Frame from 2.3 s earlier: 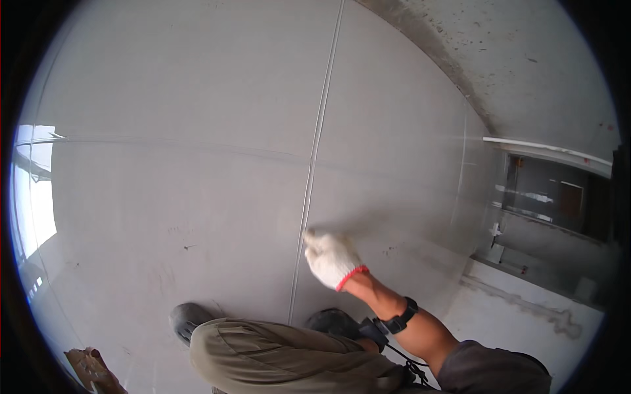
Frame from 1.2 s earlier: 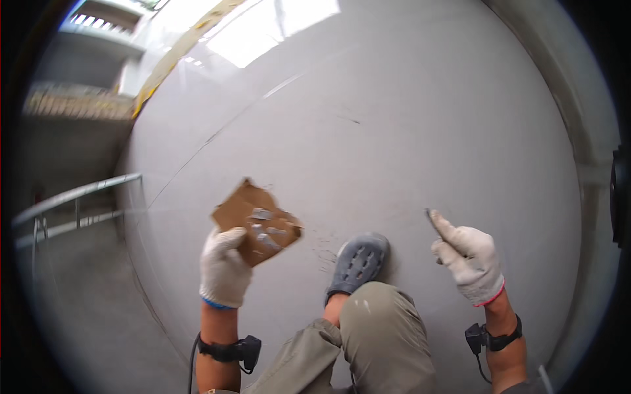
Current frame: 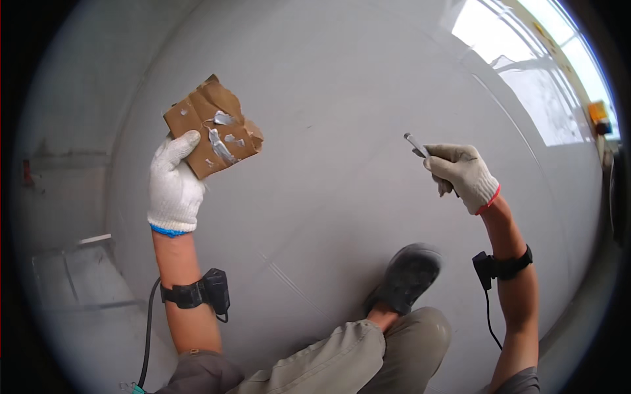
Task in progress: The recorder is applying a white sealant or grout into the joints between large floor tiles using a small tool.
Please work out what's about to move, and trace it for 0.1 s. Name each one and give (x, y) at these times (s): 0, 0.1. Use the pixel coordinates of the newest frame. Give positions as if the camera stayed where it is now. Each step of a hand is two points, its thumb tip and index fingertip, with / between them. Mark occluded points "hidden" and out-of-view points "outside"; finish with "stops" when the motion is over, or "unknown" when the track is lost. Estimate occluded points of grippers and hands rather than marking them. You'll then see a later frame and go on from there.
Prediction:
brown cardboard scrap smeared with sealant: (213, 127) (214, 147)
left hand: (195, 137)/(206, 117) (194, 158)/(204, 137)

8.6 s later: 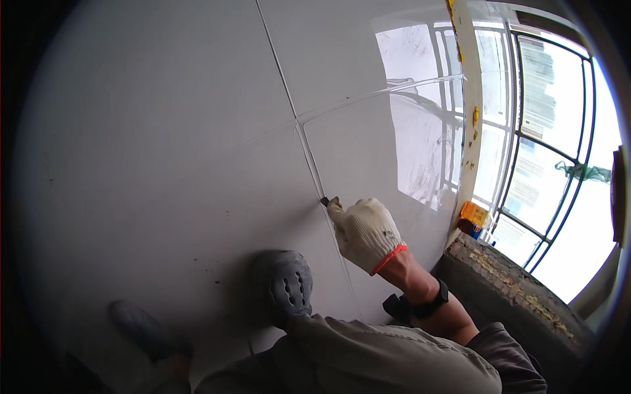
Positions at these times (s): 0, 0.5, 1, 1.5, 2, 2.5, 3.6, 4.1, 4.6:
small metal grout tool: (326, 203) (367, 245) (393, 271) (60, 340) hidden hidden hidden hidden hidden
right hand: (341, 221)/(336, 205) (374, 317)/(374, 317) (394, 285)/(393, 271) unknown

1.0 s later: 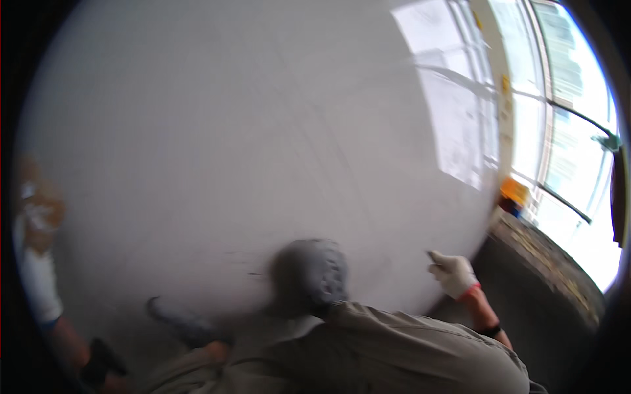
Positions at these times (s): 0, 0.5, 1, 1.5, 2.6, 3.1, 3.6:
brown cardboard scrap smeared with sealant: (39, 209) (87, 303) (70, 334) (119, 386) hidden hidden hidden
small metal grout tool: (433, 257) (80, 320) (47, 91) hidden (35, 129) (84, 42) (79, 48)
left hand: (24, 204)/(37, 173) (79, 319)/(80, 276) (75, 347)/(63, 321) outside/(112, 384) unknown
right hand: (434, 272)/(433, 257) (85, 339)/(87, 296) unknown

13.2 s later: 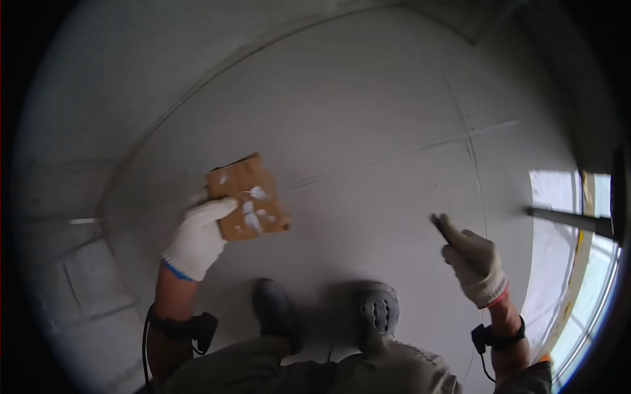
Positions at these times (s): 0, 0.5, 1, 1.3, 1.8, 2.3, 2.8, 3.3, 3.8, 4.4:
brown cardboard scrap smeared with sealant: (246, 198) (243, 194) (104, 190) (122, 209) (135, 161) (128, 185) (122, 199) (127, 196) (131, 186) (131, 181)
small metal grout tool: (440, 228) (285, 207) (299, 159) (307, 139) (235, 190) (223, 200) (227, 197) (241, 217) (224, 193) (225, 192)
left hand: (227, 199)/(239, 184) (223, 196)/(232, 180) (87, 205)/(97, 183) (104, 223)/(111, 208) (122, 175)/(128, 169) (119, 199)/(119, 187) (108, 212)/(117, 202) (122, 214)/(118, 201) (118, 200)/(122, 190) (120, 194)/(123, 184)
right hand: (448, 252)/(443, 219) (327, 231)/(293, 199) (311, 166)/(301, 162) (309, 145)/(308, 135) (240, 202)/(238, 188) (226, 210)/(231, 209) (231, 209)/(235, 204) (248, 235)/(253, 233) (229, 209)/(232, 201) (228, 205)/(232, 198)

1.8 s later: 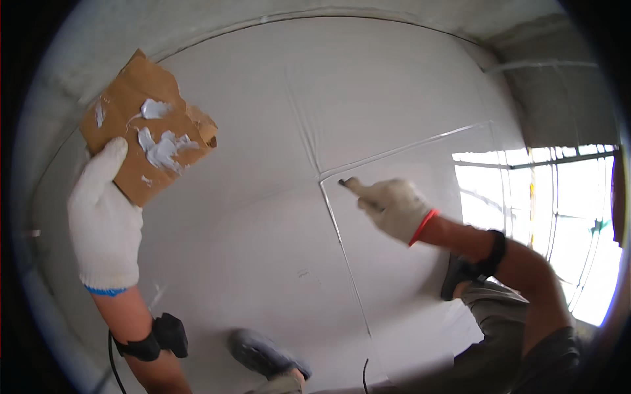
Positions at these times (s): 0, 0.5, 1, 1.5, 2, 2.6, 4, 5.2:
brown cardboard scrap smeared with sealant: (146, 126) (130, 185) (113, 228) (116, 222) (124, 194) (125, 181) (127, 182) (132, 183)
small metal grout tool: (345, 184) (335, 199) (339, 194) (356, 219) (336, 188) (334, 187) (335, 193) (330, 179)
left hand: (107, 160)/(120, 149) (103, 227)/(100, 194) (80, 273)/(91, 240) (109, 270)/(91, 237) (93, 233)/(97, 208) (96, 219)/(99, 193) (95, 216)/(102, 191) (99, 218)/(106, 197)
right hand: (364, 197)/(350, 180) (349, 212)/(344, 211) (355, 209)/(347, 203) (377, 239)/(374, 237) (351, 211)/(349, 199) (348, 205)/(347, 195) (361, 219)/(353, 212) (347, 201)/(345, 194)

